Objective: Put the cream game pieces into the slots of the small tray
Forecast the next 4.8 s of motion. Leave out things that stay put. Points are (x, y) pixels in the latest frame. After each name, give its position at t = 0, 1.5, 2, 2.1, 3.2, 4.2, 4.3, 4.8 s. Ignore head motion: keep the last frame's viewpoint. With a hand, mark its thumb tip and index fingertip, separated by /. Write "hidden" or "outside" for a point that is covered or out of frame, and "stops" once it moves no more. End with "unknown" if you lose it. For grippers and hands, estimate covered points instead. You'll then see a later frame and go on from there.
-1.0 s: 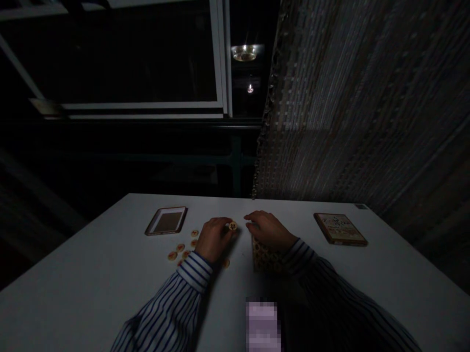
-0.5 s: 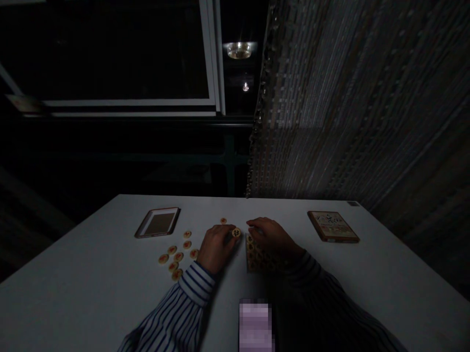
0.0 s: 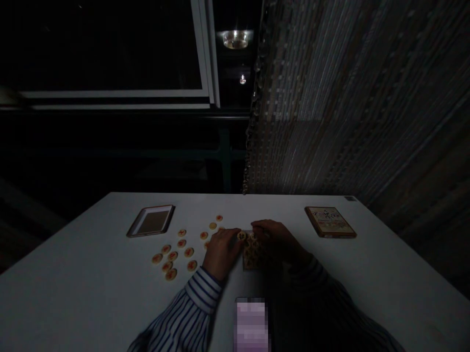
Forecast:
left hand: (242, 241)/(242, 232) (251, 247)/(251, 238) (251, 245)/(252, 241) (251, 245)/(253, 241) (248, 242)/(247, 240) stops
right hand: (256, 230)/(250, 225) (260, 245)/(254, 240) (260, 247)/(254, 241) (259, 247)/(254, 241) (258, 244)/(251, 235) stops

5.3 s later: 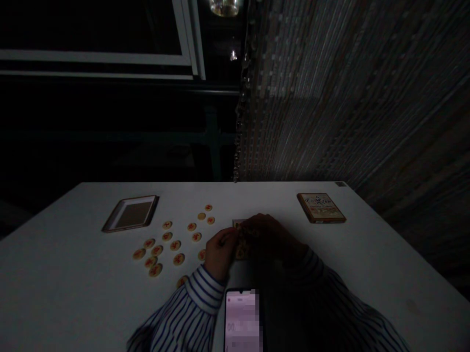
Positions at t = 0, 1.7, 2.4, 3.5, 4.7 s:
right hand: (246, 238)/(242, 231) (265, 225)/(263, 221) stops

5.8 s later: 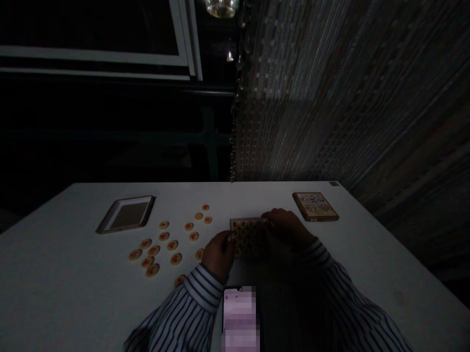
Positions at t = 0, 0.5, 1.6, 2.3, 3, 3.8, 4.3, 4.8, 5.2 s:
left hand: (231, 241)/(233, 232) (231, 261)/(231, 245) (231, 256)/(232, 242) (197, 267)/(194, 252) (177, 279)/(176, 263) (182, 283)/(178, 269) (184, 286)/(181, 270) (181, 285)/(182, 270) (178, 285)/(176, 272)
right hand: (268, 224)/(263, 217) (272, 257)/(262, 245) unknown

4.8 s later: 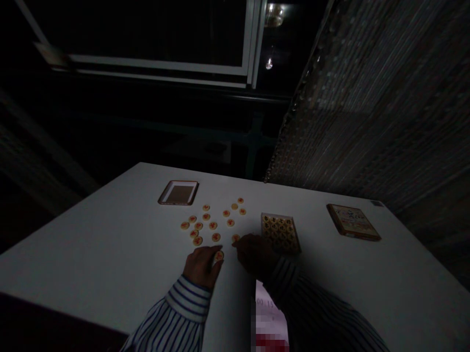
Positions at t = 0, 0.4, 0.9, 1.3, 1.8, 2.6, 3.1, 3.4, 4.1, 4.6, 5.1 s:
cream game piece with red character: (220, 256) (217, 255) (219, 252) (232, 246) (256, 234) (271, 229) (272, 231) (271, 232) (284, 227) hidden hidden
left hand: (220, 260)/(221, 248) (220, 258)/(218, 247) (222, 255)/(220, 244) (235, 247)/(234, 239) (256, 236)/(257, 227) (273, 234)/(271, 225) (273, 237)/(272, 227) (271, 239)/(272, 228) (283, 232)/(284, 222) (291, 238)/(295, 230) (283, 234)/(285, 231)
right hand: (239, 251)/(232, 247) (239, 251)/(233, 247) (242, 243)/(236, 240) (259, 238)/(251, 234) (278, 232)/(271, 228) (301, 234)/(293, 228) (308, 235)/(301, 229) (310, 234)/(303, 229) (298, 231)/(292, 226) (295, 233)/(288, 229) (293, 234)/(288, 231)

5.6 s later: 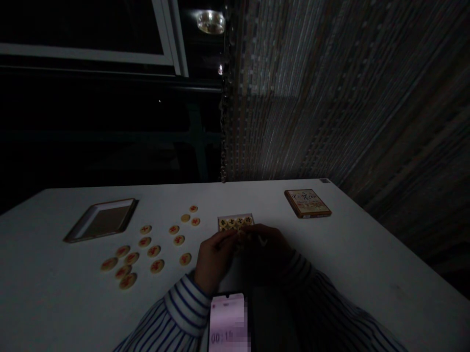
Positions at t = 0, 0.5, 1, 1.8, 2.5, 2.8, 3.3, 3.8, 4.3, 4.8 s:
left hand: (237, 235)/(239, 232) (219, 236)/(222, 228) stops
right hand: (246, 239)/(240, 231) (253, 236)/(249, 228) (258, 241)/(254, 232) (257, 246)/(256, 241) (256, 247)/(257, 243) (256, 247)/(254, 239) (256, 248)/(255, 244) stops

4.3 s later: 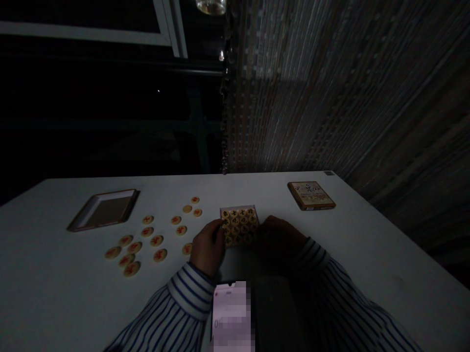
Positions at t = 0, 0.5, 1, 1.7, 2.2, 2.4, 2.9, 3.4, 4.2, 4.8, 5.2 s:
left hand: (222, 229)/(224, 221) (222, 229)/(224, 221) (222, 229)/(224, 221) (222, 230)/(224, 221) (222, 229)/(224, 221) (221, 229)/(224, 221) (221, 225)/(221, 217) (189, 218)/(190, 211) (178, 236)/(182, 224) (181, 234)/(182, 225) (181, 230)/(183, 222)
right hand: (259, 239)/(259, 236) (259, 240)/(258, 235) (259, 239)/(256, 225) (259, 241)/(255, 220) (258, 239)/(252, 222) (259, 241)/(253, 221) (261, 234)/(259, 218) (261, 215)/(256, 211) (198, 219)/(194, 215) (197, 225)/(193, 219) (196, 224)/(193, 218)

